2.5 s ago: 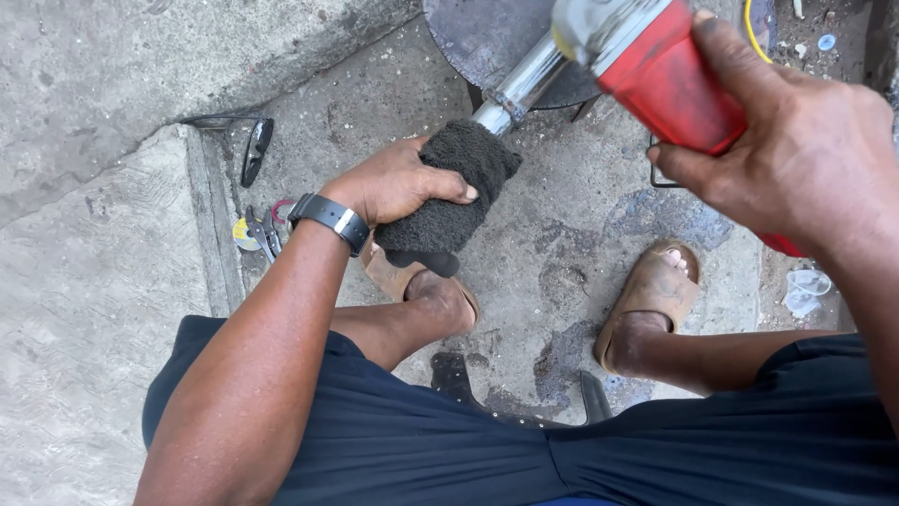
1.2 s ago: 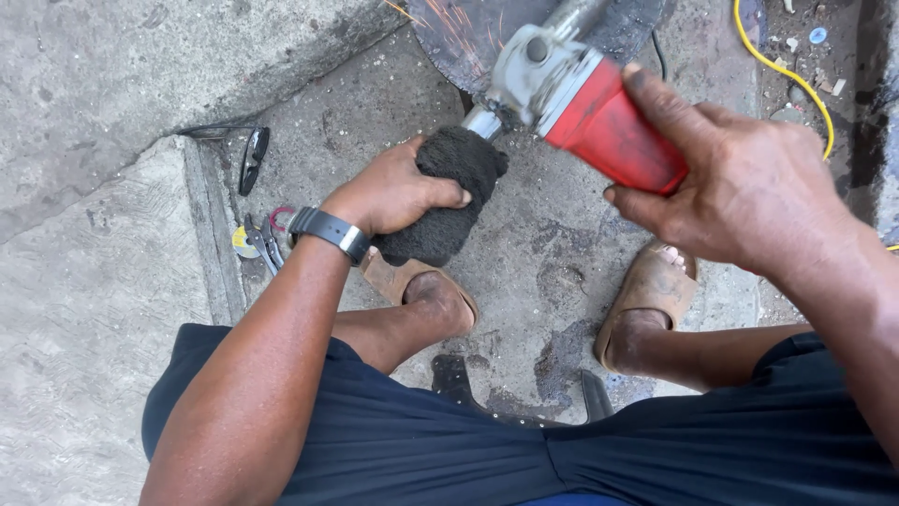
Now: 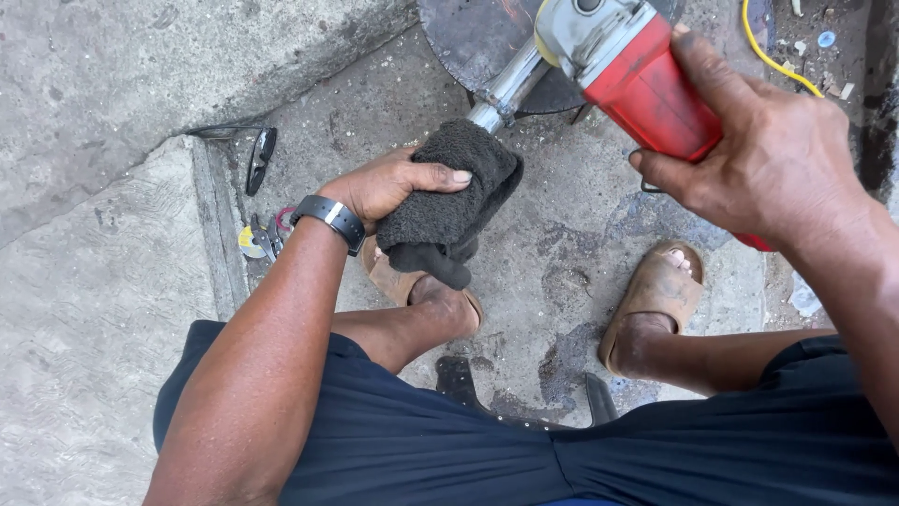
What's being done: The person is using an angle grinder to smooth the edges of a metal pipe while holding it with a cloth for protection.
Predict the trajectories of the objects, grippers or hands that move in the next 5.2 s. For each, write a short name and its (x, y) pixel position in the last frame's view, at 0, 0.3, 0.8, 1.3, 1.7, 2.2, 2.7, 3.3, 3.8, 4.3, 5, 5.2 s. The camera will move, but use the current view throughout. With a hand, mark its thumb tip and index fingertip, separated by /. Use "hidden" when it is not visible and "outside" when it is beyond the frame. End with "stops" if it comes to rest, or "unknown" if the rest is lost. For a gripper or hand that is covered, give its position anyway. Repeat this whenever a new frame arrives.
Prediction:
red angle grinder: (655, 98) (622, 132) (672, 82) (664, 77) (628, 104) (619, 112) (603, 132) (637, 105) (641, 100) (682, 65) (607, 127) (662, 78)
metal pipe: (510, 90) (486, 116) (510, 88) (505, 87) (494, 99) (480, 100) (479, 111) (500, 95) (502, 87) (503, 80) (480, 104) (502, 83)
dark grey cloth: (449, 200) (444, 200) (446, 197) (442, 195) (443, 197) (437, 186) (439, 192) (442, 196) (443, 191) stops
left hand: (465, 181)/(473, 182) (464, 183)/(467, 171) (466, 177)/(466, 175) (458, 170)/(461, 175) (469, 178)/(414, 131) (456, 163)/(420, 137) (447, 154)/(450, 176) (460, 159)/(462, 166) (456, 153)/(461, 171) (439, 153)/(453, 145) (427, 143)/(444, 139) (427, 148)/(448, 146)
right hand: (642, 168)/(680, 33) (628, 194)/(646, 66) (657, 146)/(696, 15) (652, 137)/(689, 4) (629, 162)/(655, 28) (628, 173)/(646, 38) (614, 187)/(629, 57) (629, 171)/(664, 37) (631, 175)/(662, 37) (656, 129)/outside (615, 189)/(633, 56) (642, 146)/(684, 18)

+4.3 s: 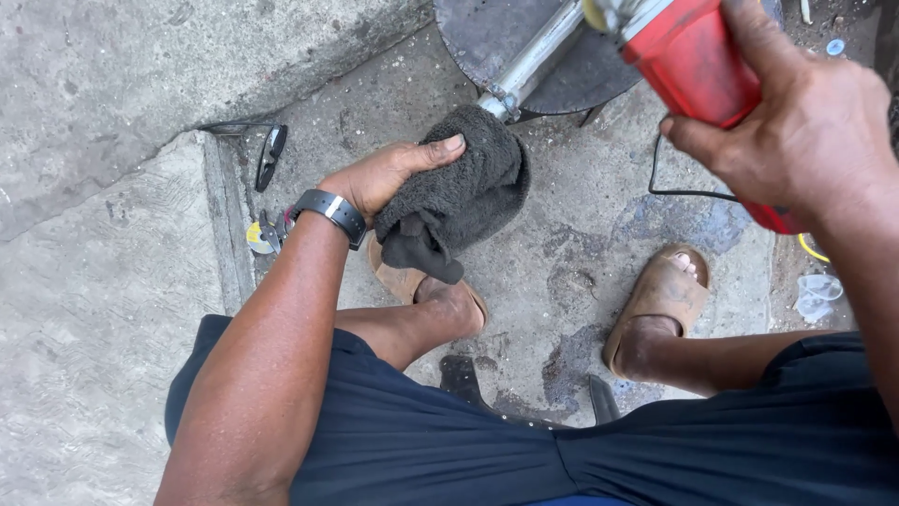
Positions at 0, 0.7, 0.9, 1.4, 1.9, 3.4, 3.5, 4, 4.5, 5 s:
red angle grinder: (697, 67) (621, 127) (676, 80) (665, 88) (680, 76) (679, 81) (656, 90) (659, 85) (641, 101) (661, 82)
metal pipe: (517, 80) (494, 103) (516, 82) (516, 82) (517, 89) (508, 86) (510, 84) stops
left hand: (452, 150)/(466, 143) (442, 140)/(456, 138) (440, 146)/(460, 144) (455, 148)/(467, 151) (467, 155)/(434, 135) (440, 133)/(439, 143) (442, 133)/(443, 145) (454, 139)/(452, 161) (459, 142)/(404, 177) (446, 131)/(445, 144)
right hand: (670, 130)/outside (628, 189)/(648, 58) (655, 146)/(700, 21) (649, 158)/(693, 24) (657, 142)/(706, 14) (656, 145)/(704, 21) (643, 158)/(684, 27) (646, 153)/(684, 16) (636, 165)/(665, 33) (645, 148)/(685, 13)

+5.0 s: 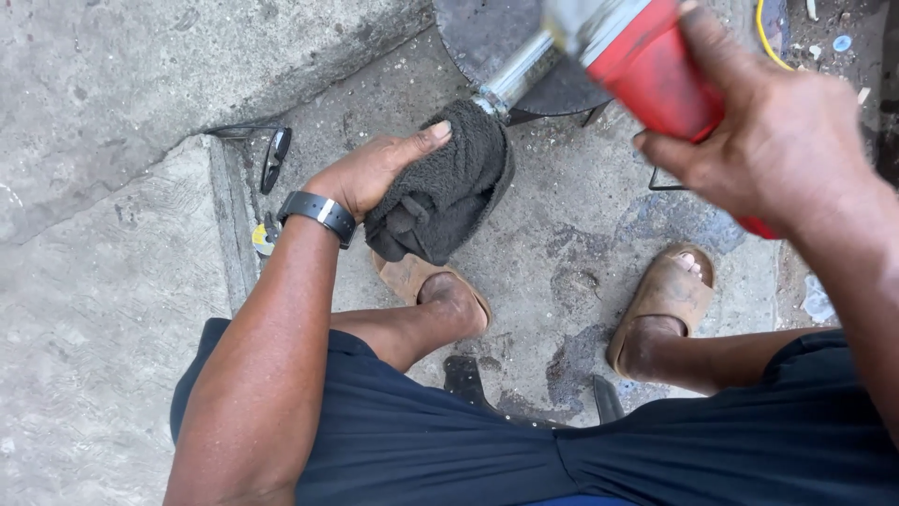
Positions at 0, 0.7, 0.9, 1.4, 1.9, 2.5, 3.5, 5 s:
red angle grinder: (660, 79) (620, 105) (709, 43) (702, 52) (681, 58) (630, 95) (608, 113) (618, 105)
metal pipe: (513, 79) (500, 88) (517, 76) (515, 75) (511, 72) (504, 82) (484, 88) (495, 85)
left hand: (444, 130)/(445, 143) (446, 136)/(415, 167) (452, 137)/(433, 180) (446, 131)/(448, 161) (427, 120)/(447, 152) (437, 121)/(448, 160) (416, 139)/(433, 133) (437, 117)/(436, 141)
right hand: (645, 145)/(684, 9) (622, 165)/(646, 33) (681, 110)/outside (676, 117)/outside (658, 123)/outside (627, 163)/(651, 30) (612, 175)/(632, 44) (616, 170)/(636, 39)

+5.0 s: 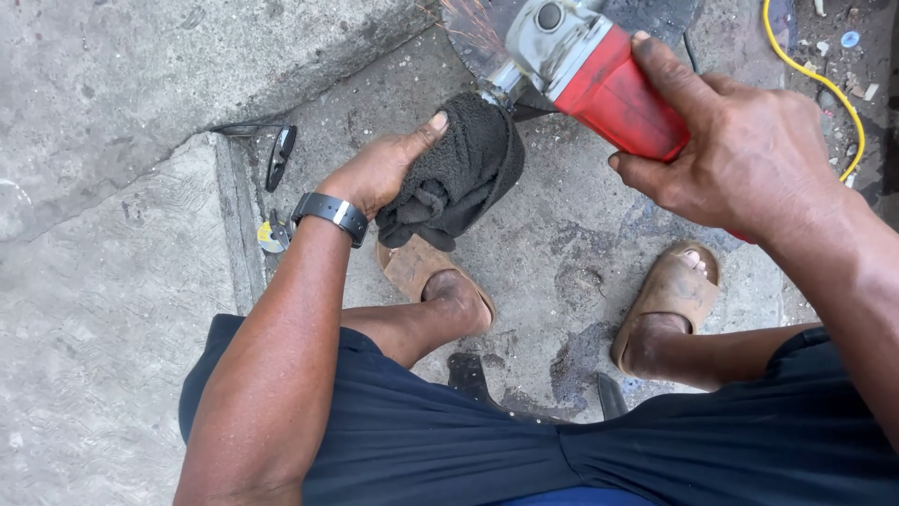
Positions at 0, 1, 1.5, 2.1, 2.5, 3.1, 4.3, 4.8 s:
red angle grinder: (625, 104) (679, 55) (656, 67) (660, 61) (664, 47) (698, 31) (660, 57) (675, 50)
metal pipe: (501, 84) (513, 69) (511, 74) (515, 65) stops
left hand: (444, 117)/(442, 141) (440, 125)/(468, 157) (444, 129)/(444, 157) (445, 116)/(464, 166) (451, 125)/(412, 176) (468, 143)/(433, 130) (457, 118)/(397, 158) (460, 119)/(398, 157)
right hand: (623, 169)/(644, 37) (662, 124)/outside (647, 135)/(681, 8) (647, 131)/outside (647, 114)/outside (677, 99)/outside (646, 121)/outside (656, 116)/outside

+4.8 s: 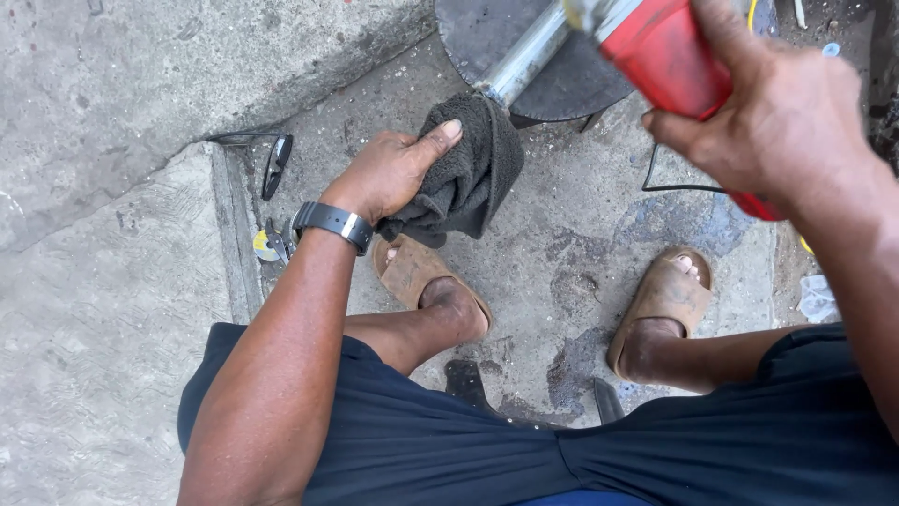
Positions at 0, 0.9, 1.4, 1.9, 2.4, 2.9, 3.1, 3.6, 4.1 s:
red angle grinder: (670, 59) (685, 48) (679, 51) (665, 62) (667, 63) (645, 84) (647, 77) (656, 69) (653, 72)
left hand: (459, 126)/(399, 163) (445, 121)/(463, 168) (434, 119)/(458, 161) (442, 121)/(459, 158) (450, 123)/(406, 179) (440, 118)/(463, 167) (439, 119)/(465, 163) (436, 126)/(466, 156) (434, 131)/(456, 175)
right hand: (652, 123)/(693, 6) (664, 113)/(709, 8) (657, 117)/(702, 16) (649, 129)/(685, 2) (652, 132)/(690, 19) (640, 144)/(672, 15) (640, 142)/(670, 12) (642, 136)/outside (641, 140)/(673, 3)

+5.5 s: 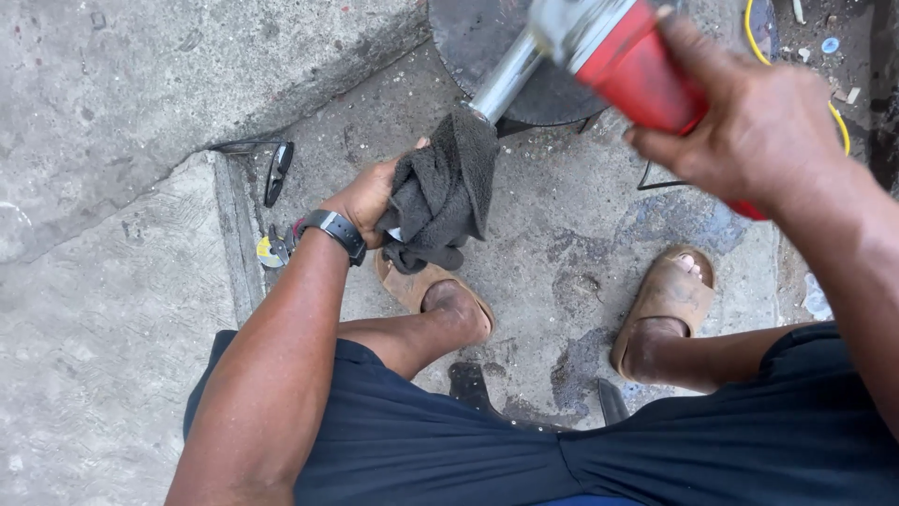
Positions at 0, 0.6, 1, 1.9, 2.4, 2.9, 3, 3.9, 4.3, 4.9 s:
red angle grinder: (643, 76) (656, 63) (663, 62) (664, 70) (881, 70) outside outside (669, 150) (641, 175) (660, 218)
metal pipe: (503, 87) (505, 96) (504, 99) (497, 104) (532, 113) (528, 108) (528, 108) (557, 134) (560, 151) (538, 134)
dark grey cloth: (442, 190) (448, 208) (453, 214) (445, 215) (509, 218) (543, 202) (544, 193) (564, 213) (560, 215) (559, 219)
left hand: (425, 144)/(449, 183) (428, 154)/(456, 193) (388, 185)/(415, 212) (430, 172)/(468, 204) (521, 259)/(492, 203) (574, 225)/(540, 205) (567, 223)/(537, 198) (587, 224)/(555, 213) (586, 225)/(553, 214) (587, 222)/(563, 209)
right hand: (636, 140)/(667, 17) (643, 120)/outside (644, 128)/(684, 6) (646, 129)/(693, 9) (873, 68)/outside outside (867, 231)/outside (633, 185)/(693, 96) (615, 214)/(670, 123) (627, 250)/(689, 168)

